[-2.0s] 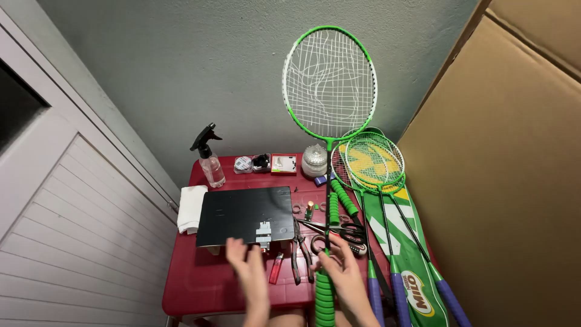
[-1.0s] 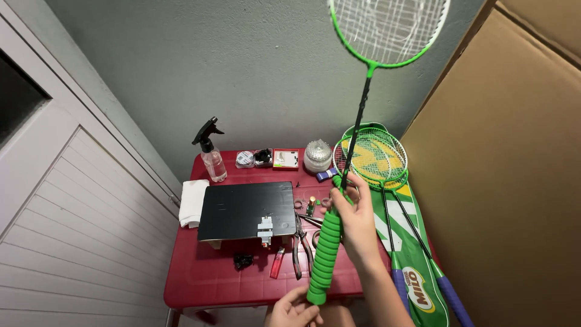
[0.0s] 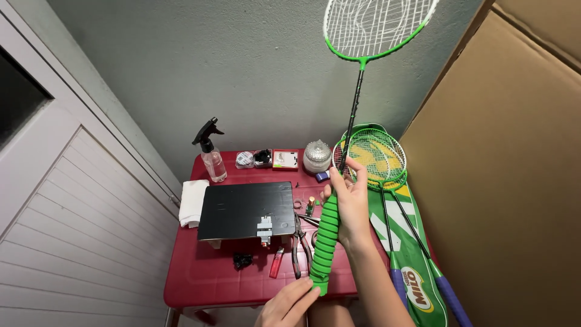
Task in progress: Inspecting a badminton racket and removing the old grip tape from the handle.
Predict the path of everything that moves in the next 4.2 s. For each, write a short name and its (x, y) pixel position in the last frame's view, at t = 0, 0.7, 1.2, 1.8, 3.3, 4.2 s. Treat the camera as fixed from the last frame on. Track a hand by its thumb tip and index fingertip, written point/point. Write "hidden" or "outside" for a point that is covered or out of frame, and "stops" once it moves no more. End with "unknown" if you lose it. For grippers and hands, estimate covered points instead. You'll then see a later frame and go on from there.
green and white badminton racket: (357, 94) (341, 101) (395, 72) (387, 89) (388, 81) (419, 98)
long green ribbed foam grip: (325, 245) (321, 249) (328, 245) (336, 250) (341, 291) (350, 206)
left hand: (304, 309)/(315, 290) (305, 302)/(308, 297) (292, 284)/(311, 274) (313, 293)/(313, 279) (310, 308)/(317, 306) (338, 250)/(334, 222)
right hand: (332, 171)/(343, 159) (324, 166)/(332, 161) (357, 165)/(361, 155) (361, 167)/(363, 156) (371, 149)/(372, 143) (408, 206)/(410, 193)

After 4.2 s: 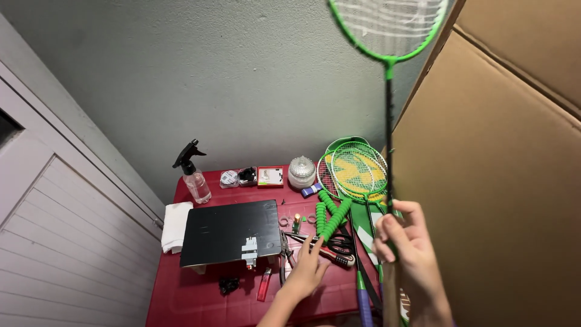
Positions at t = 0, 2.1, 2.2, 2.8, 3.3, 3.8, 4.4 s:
green and white badminton racket: (389, 114) (285, 141) (285, 141) (276, 147) (274, 152) (280, 159) (277, 165)
right hand: (388, 220)/(389, 206) (291, 285)/(299, 265) (289, 289)/(300, 266) (285, 293)/(302, 267) (293, 294)/(304, 269) (288, 294)/(302, 274) (316, 297)/(288, 293)

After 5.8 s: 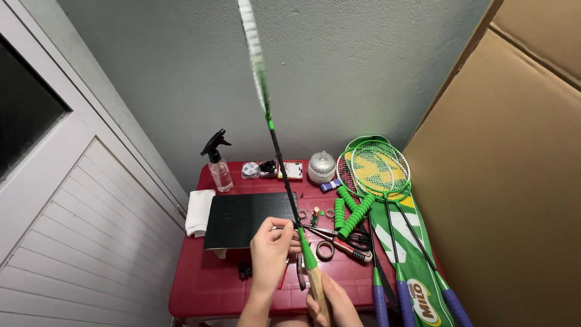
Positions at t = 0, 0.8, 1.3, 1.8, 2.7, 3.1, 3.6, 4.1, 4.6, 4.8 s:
green and white badminton racket: (279, 156) (280, 156) (275, 159) (295, 157) (306, 152) (300, 153) (292, 162) (287, 162) (291, 163) (286, 162)
strip of black tape: (296, 224) (296, 228) (294, 229) (305, 235) (288, 243) (306, 233) (295, 234) (293, 230) (300, 228) (299, 229)
left hand: (291, 224)/(291, 227) (293, 232)/(301, 230) (290, 232)/(296, 231) (296, 238)/(308, 230) (303, 228)/(307, 227) (291, 223)/(306, 220) (305, 228)/(304, 224) (301, 226)/(300, 228) (300, 231)/(304, 222) (301, 228)/(302, 218)
right hand: (326, 275)/(303, 272) (318, 278)/(311, 274) (327, 278)/(305, 276) (339, 276)/(306, 276) (321, 280)/(305, 274) (335, 268)/(315, 262) (329, 273)/(317, 262) (332, 271)/(309, 272) stops

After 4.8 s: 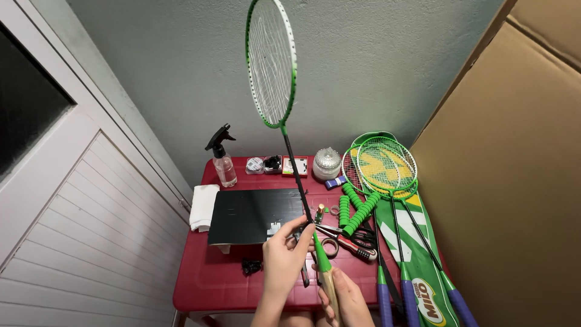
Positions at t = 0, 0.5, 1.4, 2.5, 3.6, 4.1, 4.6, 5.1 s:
green and white badminton racket: (291, 158) (286, 161) (295, 157) (333, 152) (312, 153) (309, 152) (316, 150) (314, 151)
strip of black tape: (304, 227) (296, 235) (295, 232) (253, 243) (244, 261) (245, 267) (247, 271) hidden
left hand: (306, 226)/(307, 215) (306, 225)/(300, 230) (306, 224)/(312, 224) (258, 245)/(253, 236) (252, 272)/(247, 254) (252, 262)/(244, 249) (251, 265)/(248, 265) (271, 240)/(271, 232)
right hand: (337, 270)/(317, 268) (332, 272)/(312, 268) (320, 275)/(318, 265) (355, 263)/(330, 257) (343, 265)/(317, 263) (335, 282)/(316, 274) (340, 285)/(323, 275) (337, 279)/(331, 279)

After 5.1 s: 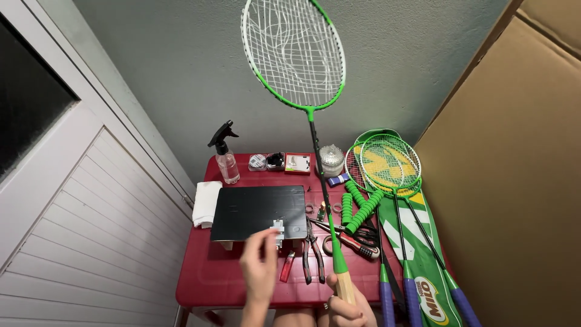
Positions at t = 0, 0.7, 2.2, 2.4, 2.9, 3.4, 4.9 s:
green and white badminton racket: (317, 150) (310, 147) (306, 156) (307, 157) (306, 160) (300, 151) (305, 157)
left hand: (273, 239)/(273, 231) (318, 241)/(327, 235) (305, 249)/(321, 249) (307, 250)/(322, 249) (305, 249)/(319, 251) (319, 244)/(310, 229) (315, 235)/(310, 227)
right hand: (340, 278)/(334, 278) (331, 237)/(329, 228) (323, 233)/(312, 226) (318, 236)/(313, 233) (321, 234)/(303, 238) (329, 272)/(306, 278) (324, 276)/(313, 282)

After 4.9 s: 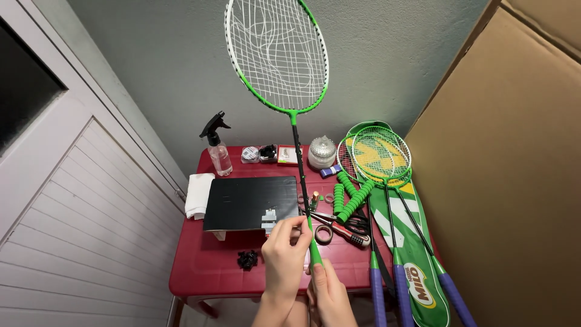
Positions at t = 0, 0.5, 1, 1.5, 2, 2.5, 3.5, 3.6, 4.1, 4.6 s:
green and white badminton racket: (298, 149) (295, 151) (288, 155) (286, 157) (280, 150) (283, 155) (281, 157) (286, 155) (279, 156) (275, 161)
left hand: (308, 226)/(303, 218) (297, 218)/(295, 205) (296, 220)/(300, 217) (299, 224)/(304, 215) (293, 217)/(296, 214) (288, 223)/(301, 218) (283, 217)/(291, 217) (283, 220)/(292, 218) (293, 224)/(295, 217) (290, 220)/(290, 223)
right hand: (318, 267)/(307, 273) (322, 263)/(302, 277) (328, 263)/(309, 287) (331, 265)/(310, 282) (319, 261)/(299, 266) (322, 263)/(302, 282) (314, 264)/(285, 271) (318, 263)/(291, 271) (321, 263)/(293, 273) (320, 270)/(303, 267)

